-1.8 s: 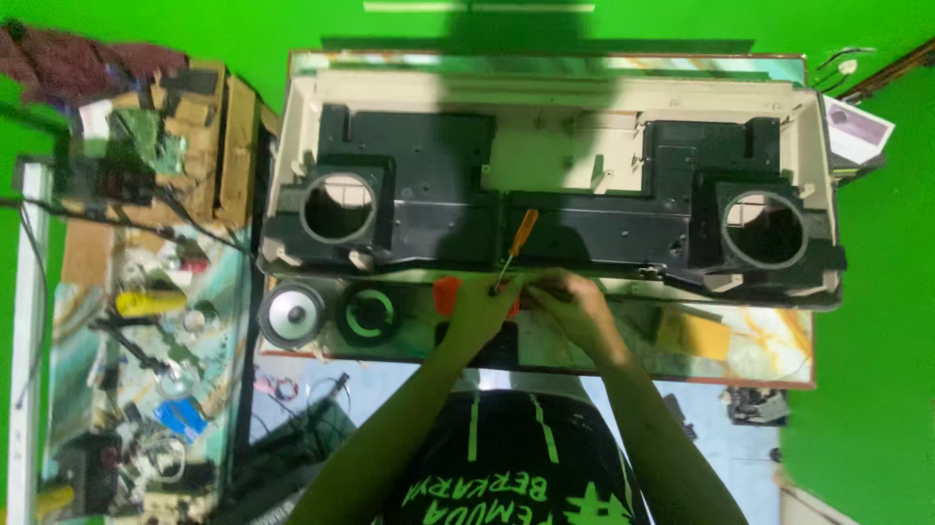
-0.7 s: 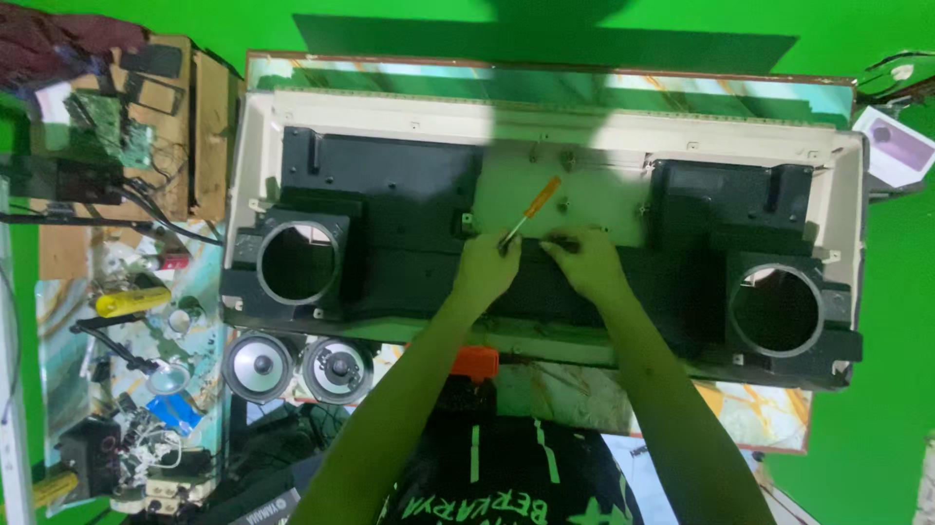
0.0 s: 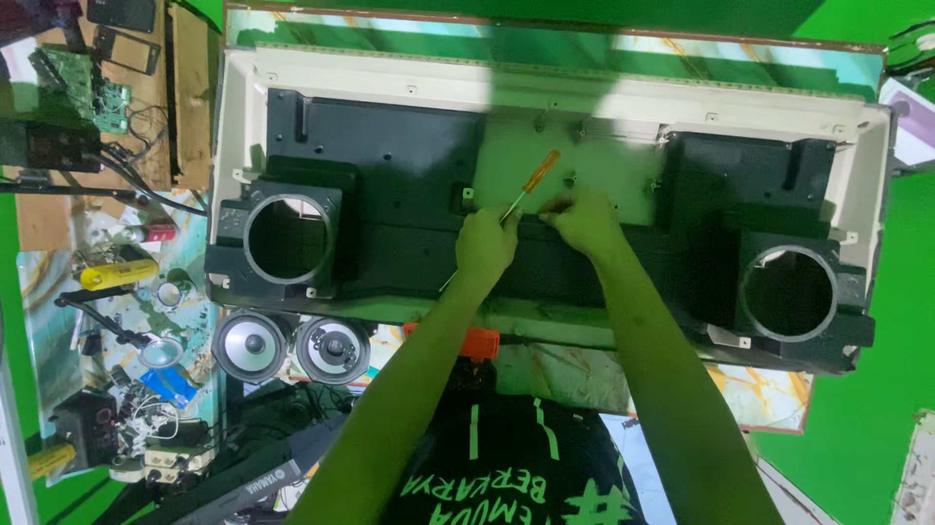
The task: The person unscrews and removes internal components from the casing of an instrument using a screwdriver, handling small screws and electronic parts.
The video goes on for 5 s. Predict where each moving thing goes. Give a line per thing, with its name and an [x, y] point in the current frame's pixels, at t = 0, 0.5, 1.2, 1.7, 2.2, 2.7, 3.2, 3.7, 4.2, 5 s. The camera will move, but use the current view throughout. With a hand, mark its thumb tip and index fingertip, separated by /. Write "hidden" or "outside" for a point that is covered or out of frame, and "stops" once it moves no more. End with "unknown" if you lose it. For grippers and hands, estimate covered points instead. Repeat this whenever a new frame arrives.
orange-handled screwdriver: [517, 201] [519, 205] [515, 204] [517, 202] [515, 202] [516, 202] [553, 195] [656, 231] [645, 226] [638, 228]
left hand: [517, 210]/[512, 214] [517, 211]/[515, 208] [513, 212]/[510, 210] [514, 212]/[512, 210] [513, 209]/[508, 210] [514, 213]/[507, 213] [531, 217]/[533, 216] [521, 228]/[526, 206] [535, 242]/[529, 207] [535, 241]/[527, 203]
right hand: [542, 217]/[545, 209] [543, 220]/[549, 209] [541, 217]/[544, 211] [549, 227]/[542, 211] [548, 206]/[549, 200] [534, 214]/[546, 212] [537, 253]/[533, 241] [570, 240]/[570, 228] [570, 225]/[571, 219] [568, 222]/[566, 216]

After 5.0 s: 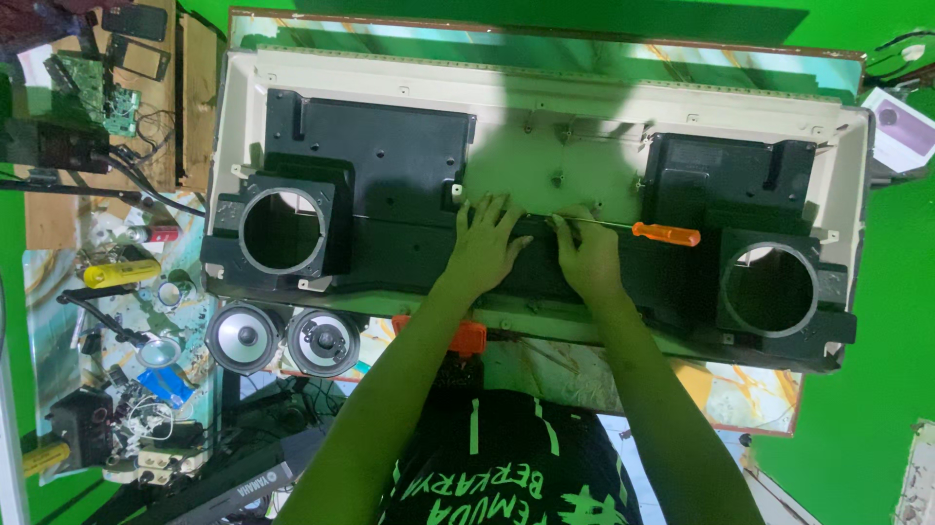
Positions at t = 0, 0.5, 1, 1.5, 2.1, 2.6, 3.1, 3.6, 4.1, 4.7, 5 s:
orange-handled screwdriver: [625, 226] [638, 202] [648, 216] [609, 231] [557, 219] [555, 217] [546, 230] [555, 222] stops
left hand: [527, 240]/[519, 203] [524, 242]/[518, 207] [524, 241]/[518, 207] [525, 239]/[521, 205] [539, 231]/[544, 198] [552, 229]/[563, 204] [544, 245]/[550, 210] [551, 231]/[562, 212] [553, 221]/[559, 200] [558, 223]/[567, 195] [549, 223]/[559, 195]
right hand: [558, 220]/[556, 214] [562, 213]/[562, 209] [565, 216]/[570, 207] [551, 223]/[552, 214] [537, 228]/[536, 216] [568, 239]/[565, 189] [548, 243]/[552, 212] [577, 243]/[556, 208] [563, 229]/[557, 203] [562, 215]/[559, 191] [557, 216]/[557, 186]

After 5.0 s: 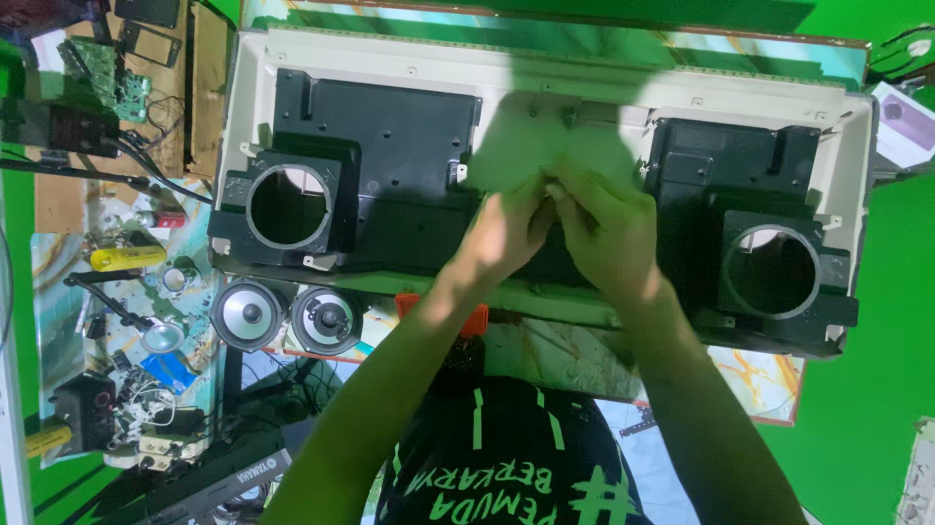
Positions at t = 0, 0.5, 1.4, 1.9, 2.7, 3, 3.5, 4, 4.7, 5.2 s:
orange-handled screwdriver: [551, 191] [541, 190] [546, 187] [546, 187] [487, 211] [461, 273] [383, 325] [392, 325] [421, 301] [419, 309]
left hand: [549, 201]/[558, 173] [535, 203]/[547, 182] [544, 189]/[555, 167] [548, 192]/[558, 170] [468, 207]/[456, 189] [449, 268]/[451, 253] [406, 331]/[424, 341] [392, 344]/[402, 352] [418, 324]/[409, 301] [416, 330]/[414, 312]
right hand: [556, 186]/[557, 155] [549, 190]/[545, 170] [549, 186]/[547, 161] [551, 188]/[549, 161] [550, 238]/[551, 229] [532, 296]/[531, 280] [467, 358]/[471, 347] [458, 368]/[455, 355] [451, 339]/[440, 331] [451, 337]/[446, 336]

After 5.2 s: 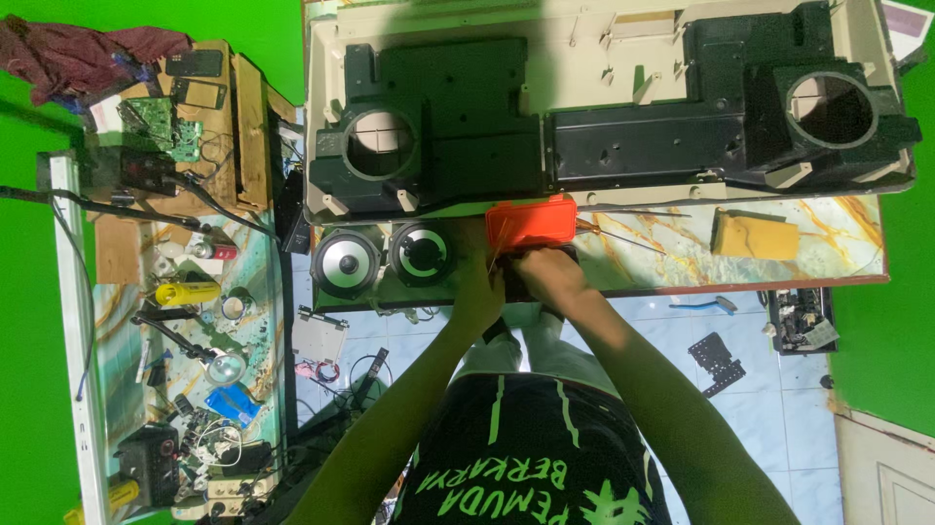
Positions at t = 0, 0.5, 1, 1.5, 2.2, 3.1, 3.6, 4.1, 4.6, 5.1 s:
orange-handled screwdriver: [497, 251] [499, 252] [497, 251] [505, 247] [544, 231] [621, 129] [618, 106] [607, 118] stops
left hand: [498, 273]/[492, 256] [498, 272]/[491, 257] [499, 268]/[492, 254] [506, 264]/[498, 264] [554, 243]/[548, 252] [631, 136]/[621, 153] [627, 112]/[619, 121] [618, 122]/[610, 125] [621, 125]/[613, 128] [628, 122]/[615, 126]
right hand: [533, 275]/[527, 277] [538, 274]/[519, 264] [544, 273]/[534, 269] [540, 271]/[527, 257] [570, 244]/[564, 226] [643, 138]/[635, 130] [643, 110]/[643, 111] [628, 119]/[630, 120] [634, 123]/[636, 125] [644, 119]/[637, 112]

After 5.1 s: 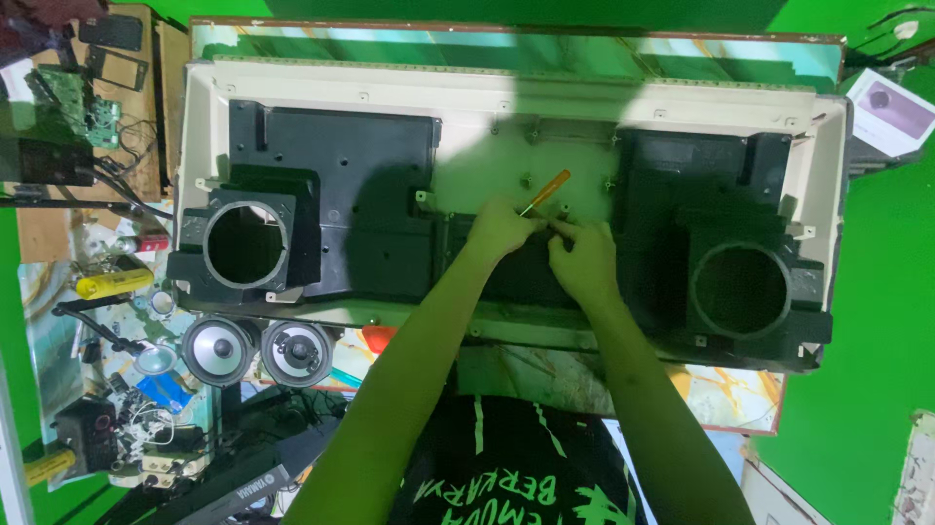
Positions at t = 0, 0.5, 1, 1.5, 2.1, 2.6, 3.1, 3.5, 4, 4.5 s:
left hand: [546, 223]/[537, 218] [550, 219]/[528, 209] [559, 214]/[534, 216] [555, 210]/[537, 209] [543, 219]/[534, 212] [558, 212]/[532, 210] [545, 215]/[530, 213] [547, 213]/[526, 195] [548, 214]/[537, 181] [558, 203]/[536, 200]

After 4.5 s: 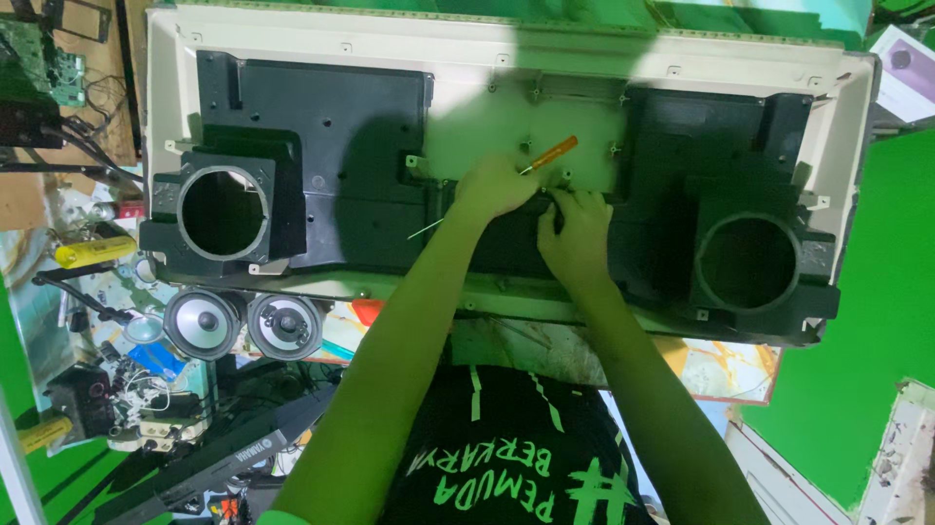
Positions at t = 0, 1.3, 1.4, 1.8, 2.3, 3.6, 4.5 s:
orange-handled screwdriver: [522, 172] [526, 173] [527, 172] [524, 171] [528, 172] [507, 151] [507, 146]
left hand: [557, 172]/[533, 168] [549, 182]/[533, 171] [543, 188]/[520, 180] [551, 177]/[538, 170] [555, 176]/[532, 177] [515, 166]/[512, 159] [506, 155]/[503, 145]
right hand: [548, 211]/[548, 188] [549, 213]/[548, 190] [549, 215]/[552, 193] [552, 212]/[553, 193] [552, 208]/[553, 193] [573, 171]/[582, 162] [536, 171]/[541, 160]

